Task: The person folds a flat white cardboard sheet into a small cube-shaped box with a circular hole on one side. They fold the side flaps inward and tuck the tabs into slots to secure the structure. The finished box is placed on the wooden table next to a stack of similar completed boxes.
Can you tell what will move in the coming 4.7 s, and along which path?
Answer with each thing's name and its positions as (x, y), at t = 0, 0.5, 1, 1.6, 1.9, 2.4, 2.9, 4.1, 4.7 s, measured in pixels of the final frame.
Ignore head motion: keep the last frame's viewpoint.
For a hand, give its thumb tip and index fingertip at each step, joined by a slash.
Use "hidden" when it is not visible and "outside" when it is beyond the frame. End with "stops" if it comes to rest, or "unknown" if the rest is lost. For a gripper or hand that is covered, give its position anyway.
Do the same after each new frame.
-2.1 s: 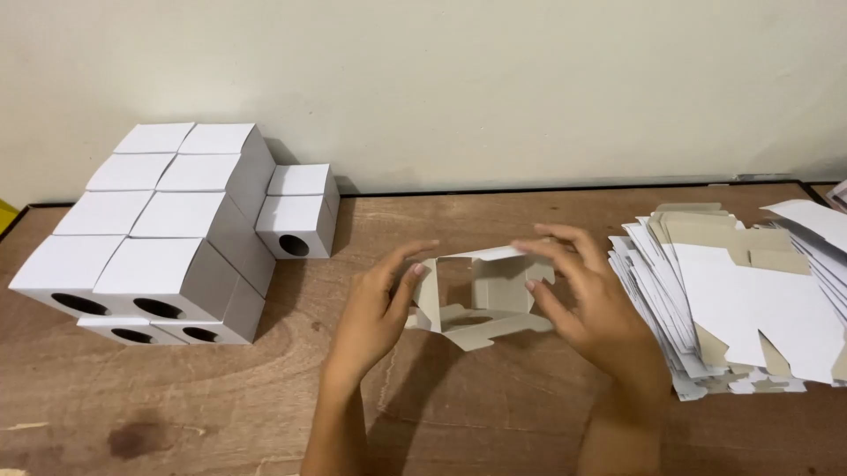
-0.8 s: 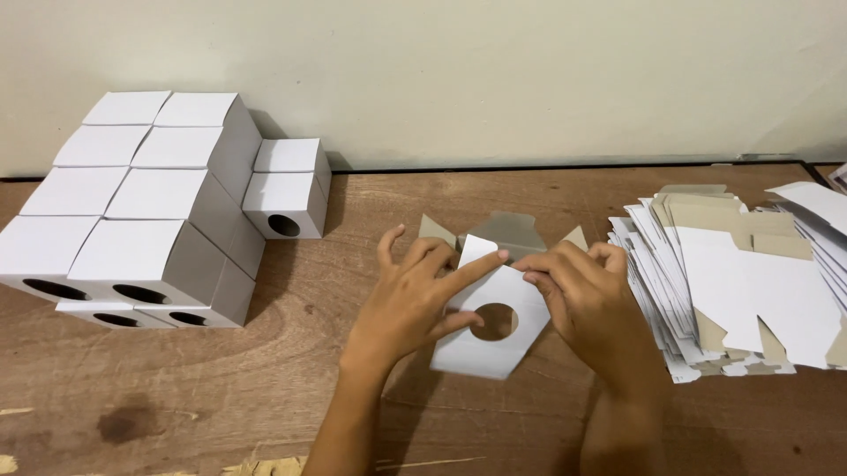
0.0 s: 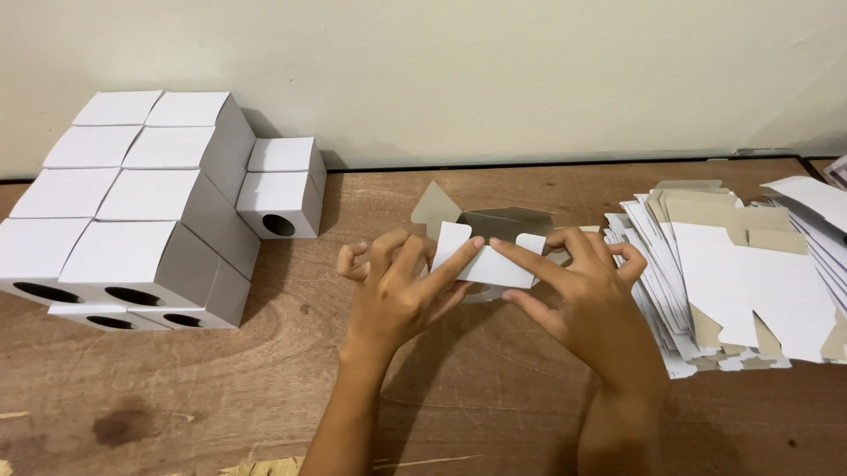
white cardboard box with round hole and open flaps: (490, 254) (481, 277) (484, 309) (491, 303) (493, 289) (497, 265) (493, 272) (490, 272) (497, 261)
left hand: (471, 270)/(476, 240) (483, 291)/(473, 243) (485, 299)/(454, 286) (487, 301)/(455, 294) (492, 299)/(461, 292) (473, 289)/(461, 293) (469, 311)/(466, 296) (467, 284)/(467, 285) (478, 284)/(481, 284)
right hand: (507, 296)/(497, 245) (490, 304)/(495, 255) (493, 320)/(481, 288) (488, 307)/(514, 307) (488, 305)/(520, 306) (505, 286)/(506, 281) (499, 298)/(488, 296) (492, 286)/(503, 285) (499, 288)/(503, 281)

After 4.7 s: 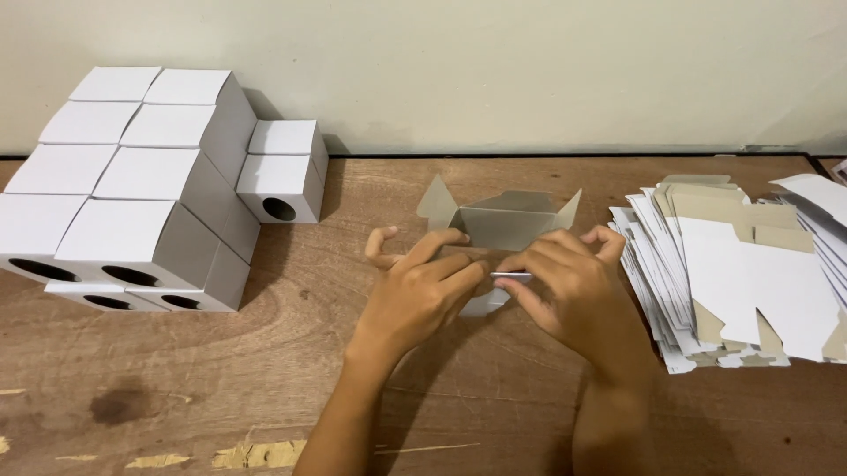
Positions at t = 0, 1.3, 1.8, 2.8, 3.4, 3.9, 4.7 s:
white cardboard box with round hole and open flaps: (500, 251) (475, 271) (473, 276) (456, 276) (476, 270) (476, 270) (483, 273)
left hand: (480, 274)/(484, 274) (481, 285)/(470, 290) (481, 289)/(459, 295) (447, 296)/(428, 303) (472, 278)/(458, 286) (468, 282)/(464, 287) (460, 289)/(445, 292)
right hand: (501, 279)/(506, 272) (495, 291)/(499, 268) (494, 288)/(506, 292) (482, 310)/(480, 295) (486, 290)/(491, 283) (487, 289)/(496, 289) (487, 290)/(495, 290)

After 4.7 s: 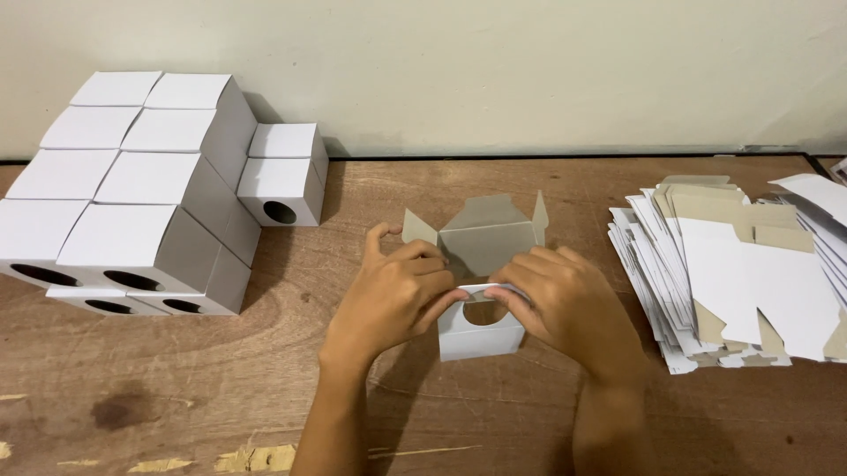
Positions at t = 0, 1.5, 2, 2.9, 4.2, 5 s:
white cardboard box with round hole and open flaps: (484, 275) (479, 270) (483, 257) (476, 257) (475, 264) (508, 256)
left hand: (461, 291)/(447, 294) (474, 286)/(463, 285) (469, 277)/(465, 278) (468, 280)/(468, 280) (465, 267)/(452, 283) (510, 292)/(508, 293)
right hand: (489, 292)/(496, 292) (487, 287)/(490, 291) (490, 283)/(487, 283) (491, 285)/(495, 274) (491, 287)/(493, 278) (513, 302)/(506, 294)

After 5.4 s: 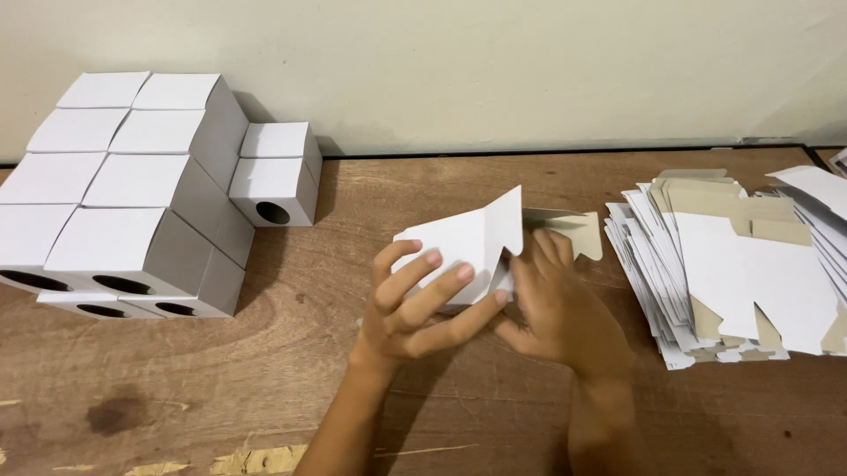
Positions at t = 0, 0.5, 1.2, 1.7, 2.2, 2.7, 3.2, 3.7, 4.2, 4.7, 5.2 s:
white cardboard box with round hole and open flaps: (487, 251) (493, 263) (504, 228) (505, 223) (467, 238) (462, 272) (472, 268) (469, 260) (493, 266) (477, 224) (469, 191)
left hand: (496, 298)/(505, 302) (473, 337)/(459, 223) (483, 329)/(475, 227) (475, 275)/(462, 262) (477, 289)/(458, 290) (459, 282)/(461, 281) (456, 287)/(454, 287) (456, 285)/(457, 290) (476, 285)/(478, 294) (448, 280)/(457, 262) (444, 256)/(456, 243)
right hand: (490, 310)/(498, 272) (474, 323)/(507, 274) (523, 259)/(536, 300) (538, 250)/(549, 280) (491, 278)/(500, 281) (486, 287)/(500, 284) (477, 296)/(500, 290) (490, 299)/(494, 283) (501, 301)/(511, 302) (493, 269)/(493, 275) (477, 253)/(470, 255)

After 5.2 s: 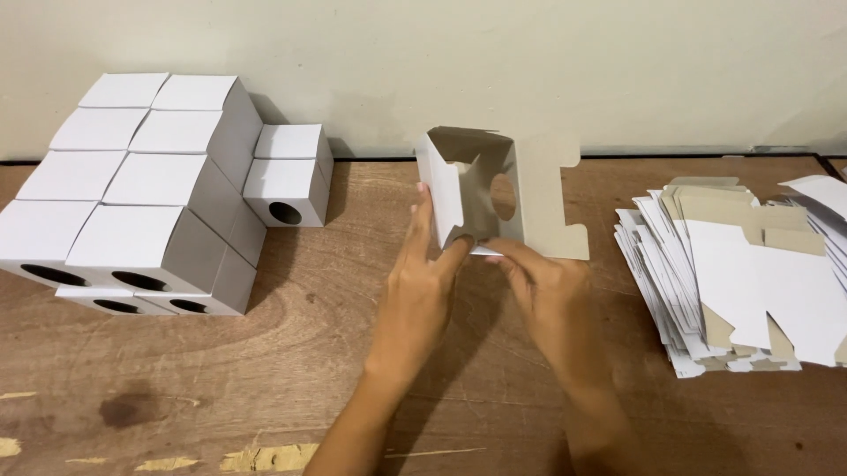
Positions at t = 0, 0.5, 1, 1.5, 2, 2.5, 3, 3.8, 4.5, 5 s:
white cardboard box with round hole and open flaps: (484, 196) (493, 198) (496, 210) (500, 229) (491, 229) (482, 230) (478, 234) (480, 221) (484, 227) (490, 237)
left hand: (459, 260)/(470, 247) (474, 259)/(484, 255) (477, 259)/(473, 258) (471, 263)/(474, 257) (473, 261)/(467, 261) (481, 264)/(470, 262) (479, 263)/(465, 262) (459, 267)/(451, 264) (467, 268)/(437, 204) (475, 272)/(468, 229)
right hand: (491, 257)/(484, 260) (481, 255)/(486, 258) (487, 263)/(497, 256) (498, 257)/(505, 260) (491, 266)/(493, 279) (486, 271)/(487, 283) (483, 270)/(484, 280) (485, 265)/(488, 266) (517, 251)/(512, 260) (558, 250)/(560, 253)

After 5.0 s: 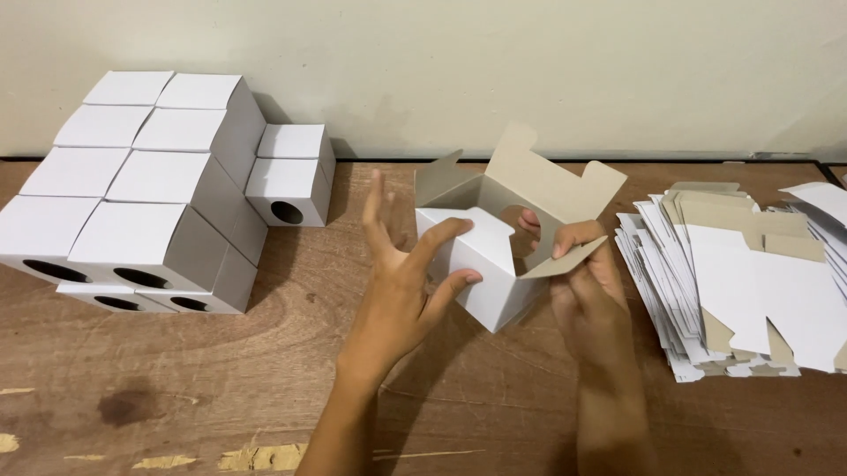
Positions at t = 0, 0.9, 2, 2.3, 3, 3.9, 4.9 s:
white cardboard box with round hole and open flaps: (492, 238) (477, 232) (461, 221) (464, 218) (481, 219) (501, 222) (515, 222)
left hand: (476, 272)/(471, 229) (488, 282)/(472, 271) (480, 267)/(474, 262) (478, 265)/(476, 265) (480, 268)/(474, 264) (477, 264)/(467, 258) (474, 259)/(463, 264)
right hand: (559, 252)/(561, 255) (542, 258)/(579, 213) (502, 272)/(504, 268) (498, 273)/(497, 262) (498, 272)/(502, 259) (516, 258)/(514, 256) (509, 250)/(505, 260)

